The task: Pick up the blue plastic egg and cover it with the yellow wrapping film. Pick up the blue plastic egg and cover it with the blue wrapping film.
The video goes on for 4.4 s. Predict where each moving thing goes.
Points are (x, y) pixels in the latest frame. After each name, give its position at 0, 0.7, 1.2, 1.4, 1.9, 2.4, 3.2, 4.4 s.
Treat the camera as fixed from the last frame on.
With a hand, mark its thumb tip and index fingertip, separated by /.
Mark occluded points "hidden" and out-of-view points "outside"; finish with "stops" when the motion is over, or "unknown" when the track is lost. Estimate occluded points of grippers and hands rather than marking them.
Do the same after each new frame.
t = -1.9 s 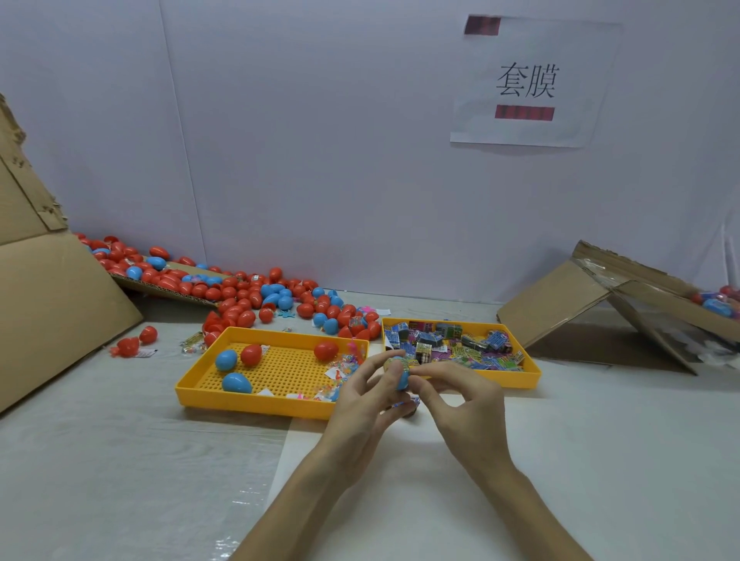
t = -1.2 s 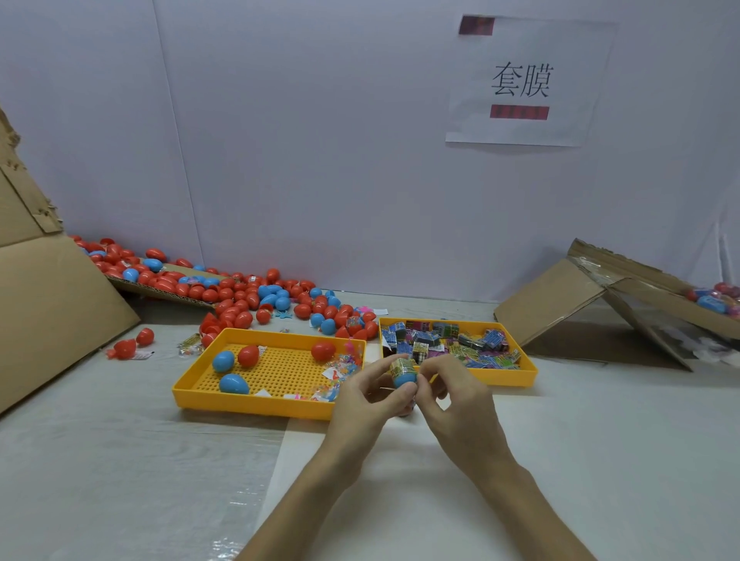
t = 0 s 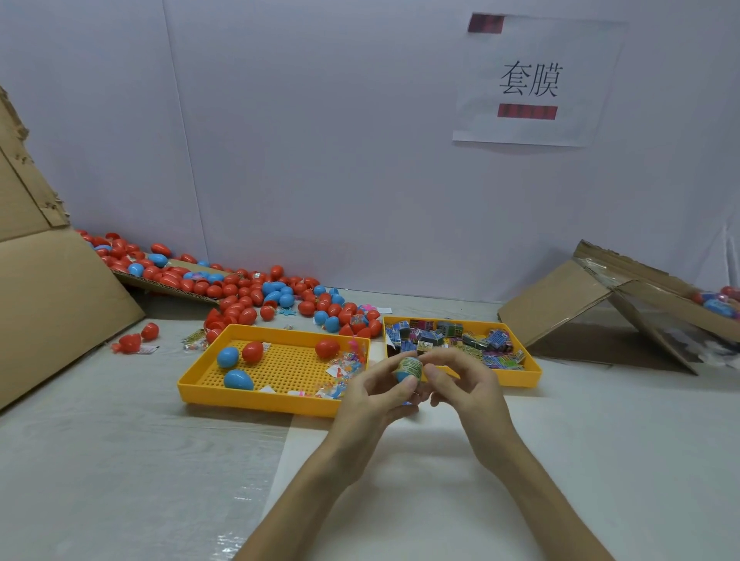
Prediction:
blue plastic egg: (408, 371) (416, 376) (415, 376) (417, 382) (442, 342) hidden hidden hidden
yellow wrapping film: (409, 367) (416, 372) (415, 373) (416, 382) (447, 342) hidden hidden hidden
blue plastic egg: (238, 381) (238, 381) (238, 381) (238, 381) (238, 381) (238, 381) hidden (373, 368)
left hand: (418, 380)/(416, 355) (428, 384)/(427, 356) (430, 385)/(419, 347) (431, 396)/(426, 353) (398, 377)/(403, 363) (403, 384)/(413, 385) (271, 367)/(266, 343) (409, 354)/(410, 362)
right hand: (425, 367)/(419, 361) (428, 369)/(415, 374) (428, 361)/(418, 365) (421, 367)/(413, 358) (449, 339)/(438, 336) (554, 296)/(536, 285) (463, 366)/(463, 362) (428, 358)/(425, 343)

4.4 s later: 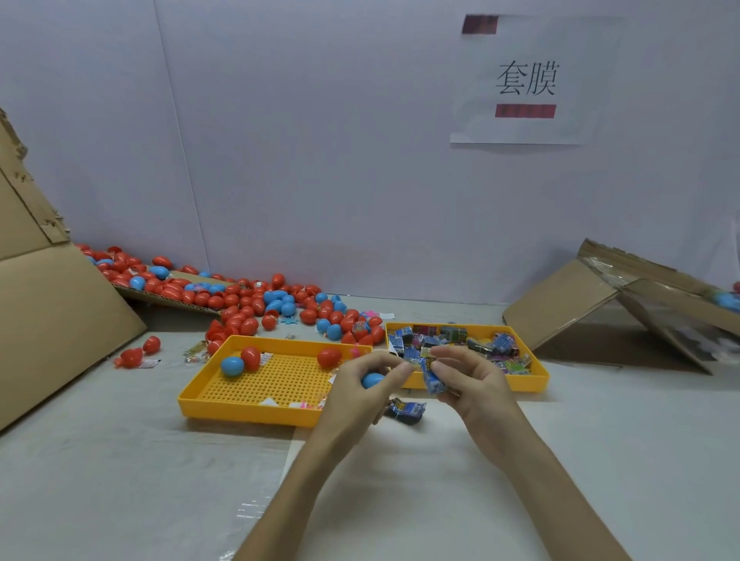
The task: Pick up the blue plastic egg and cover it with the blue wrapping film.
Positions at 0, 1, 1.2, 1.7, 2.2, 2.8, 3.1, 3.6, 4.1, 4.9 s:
blue plastic egg: (373, 381) (376, 391) (379, 394) (371, 388) (382, 413) (373, 404) (376, 404) (360, 375) (364, 364) (391, 362)
blue wrapping film: (432, 372) (418, 373) (424, 385) (420, 382) (426, 392) (409, 397) (407, 392) (414, 366) (415, 361) (409, 357)
left hand: (411, 364)/(413, 371) (415, 379)/(417, 386) (418, 381)/(424, 390) (408, 373)/(416, 374) (422, 385)/(406, 408) (411, 377)/(400, 394) (417, 377)/(415, 390) (368, 339)/(378, 363) (364, 350)/(379, 328) (391, 358)/(395, 337)
right hand: (431, 367)/(427, 351) (443, 353)/(416, 352) (421, 362)/(398, 365) (425, 372)/(421, 376) (433, 371)/(423, 379) (416, 387)/(401, 391) (424, 396)/(404, 385) (434, 379)/(420, 365) (433, 372)/(420, 356) (428, 374)/(410, 350)

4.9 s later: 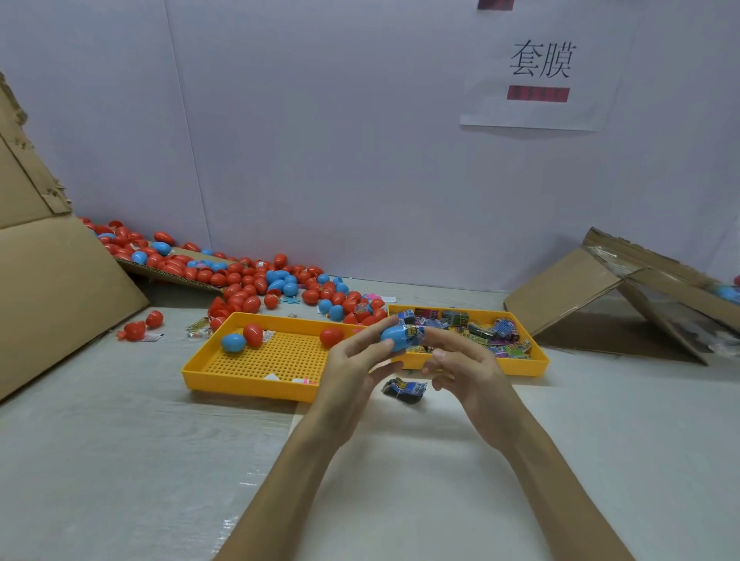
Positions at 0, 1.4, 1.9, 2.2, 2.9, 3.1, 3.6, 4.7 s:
blue plastic egg: (397, 338) (405, 351) (405, 352) (405, 354) (407, 346) (406, 347) (410, 347) (413, 340)
left hand: (394, 337)/(399, 316) (409, 348)/(416, 325) (410, 353)/(416, 331) (411, 354)/(416, 332) (415, 348)/(403, 337) (416, 348)/(403, 335) (414, 348)/(406, 334) (408, 345)/(404, 330)
right hand: (431, 353)/(414, 329) (421, 352)/(421, 349) (421, 354)/(419, 349) (417, 353)/(418, 349) (411, 362)/(419, 345) (413, 363)/(421, 347) (418, 360)/(425, 341) (420, 356)/(428, 327)

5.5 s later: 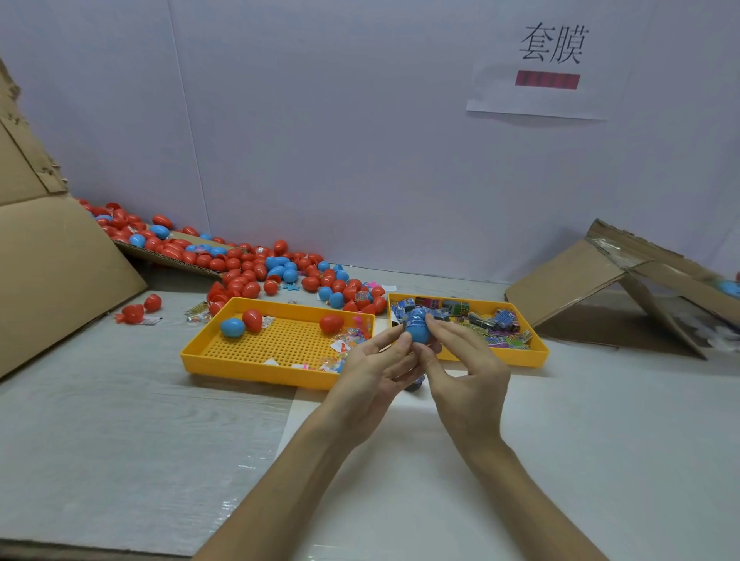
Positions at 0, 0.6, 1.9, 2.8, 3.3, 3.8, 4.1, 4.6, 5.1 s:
blue plastic egg: (419, 330) (415, 334) (409, 328) (407, 335) (405, 338) (403, 336) (404, 338) (413, 329) (415, 330)
blue wrapping film: (417, 319) (413, 324) (407, 324) (404, 329) (404, 330) (403, 331) (404, 336) (418, 329) (419, 329)
left hand: (415, 335)/(422, 322) (409, 325)/(427, 325) (397, 314)/(420, 315) (398, 326)/(406, 307) (401, 322)/(403, 310) (400, 327)/(401, 313) (393, 323)/(400, 322) (410, 333)/(408, 313) (410, 326)/(405, 304)
right hand: (423, 345)/(432, 315) (419, 347)/(425, 318) (421, 344)/(425, 319) (412, 349)/(418, 320) (411, 344)/(418, 318) (411, 351)/(418, 329) (414, 346)/(415, 327) (437, 329)/(423, 318) (422, 340)/(427, 311)

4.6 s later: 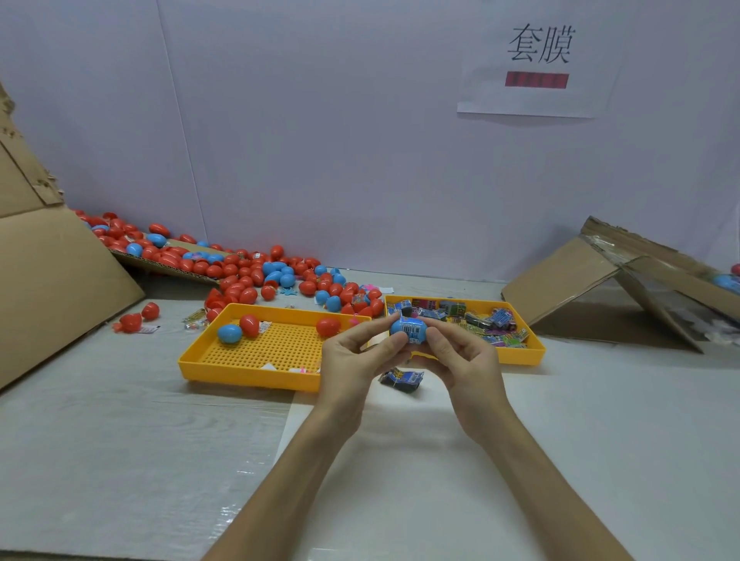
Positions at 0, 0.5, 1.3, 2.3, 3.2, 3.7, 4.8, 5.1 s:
blue plastic egg: (408, 331) (410, 332) (547, 216) hidden hidden hidden hidden hidden
blue wrapping film: (413, 331) (414, 331) (547, 215) hidden hidden hidden hidden hidden
blue plastic egg: (230, 334) (230, 334) (230, 334) (230, 334) (272, 316) (391, 380) (378, 369) (378, 367)
blue wrapping film: (404, 377) (404, 377) (404, 377) (404, 377) (399, 371) (403, 385) (406, 368) (413, 360)
left hand: (405, 335)/(402, 315) (404, 328)/(399, 306) (367, 321)/(383, 329) (314, 309)/(318, 301) (282, 300)/(282, 305) (414, 396)/(402, 374) (389, 381)/(392, 374) (385, 386)/(393, 373)
right hand: (432, 330)/(418, 320) (417, 341)/(422, 313) (551, 229)/(531, 225) (425, 383)/(395, 372) (411, 381)/(404, 371) (419, 392)/(406, 382) (402, 372)/(401, 366) (415, 358)/(417, 355)

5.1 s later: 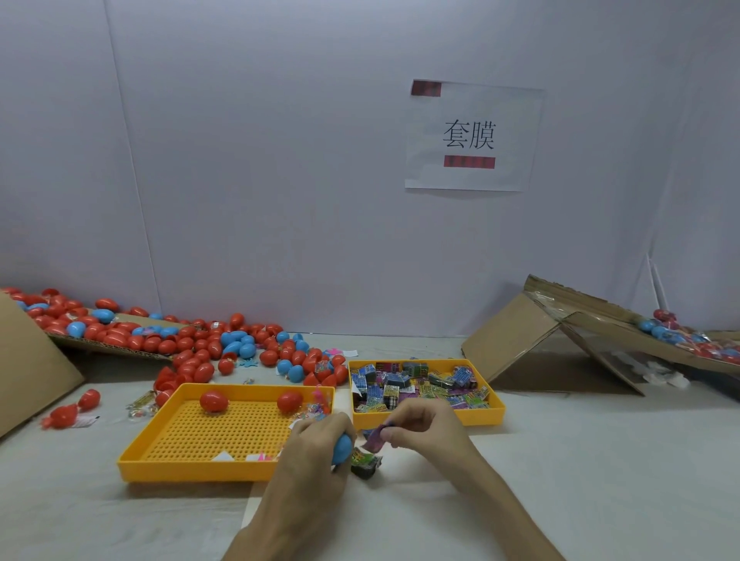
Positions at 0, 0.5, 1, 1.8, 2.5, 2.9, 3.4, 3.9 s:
blue plastic egg: (341, 449) (337, 447) (343, 445) (339, 438) (329, 428) (326, 428) (363, 478) (339, 446)
blue wrapping film: (377, 435) (378, 428) (378, 423) (364, 426) (364, 420) (376, 490) (381, 492) (365, 445)
left hand: (351, 465)/(358, 451) (340, 467)/(350, 453) (380, 453)/(363, 444) (370, 437)/(358, 434) (359, 437)/(350, 427) (358, 431)/(350, 425) (381, 491)/(381, 476) (360, 450)/(359, 443)
right hand: (379, 432)/(381, 429) (376, 433)/(381, 425) (376, 424)/(373, 422) (361, 416)/(360, 437) (364, 419)/(361, 445) (361, 429)/(358, 438) (383, 416)/(381, 428) (379, 414)/(375, 420)

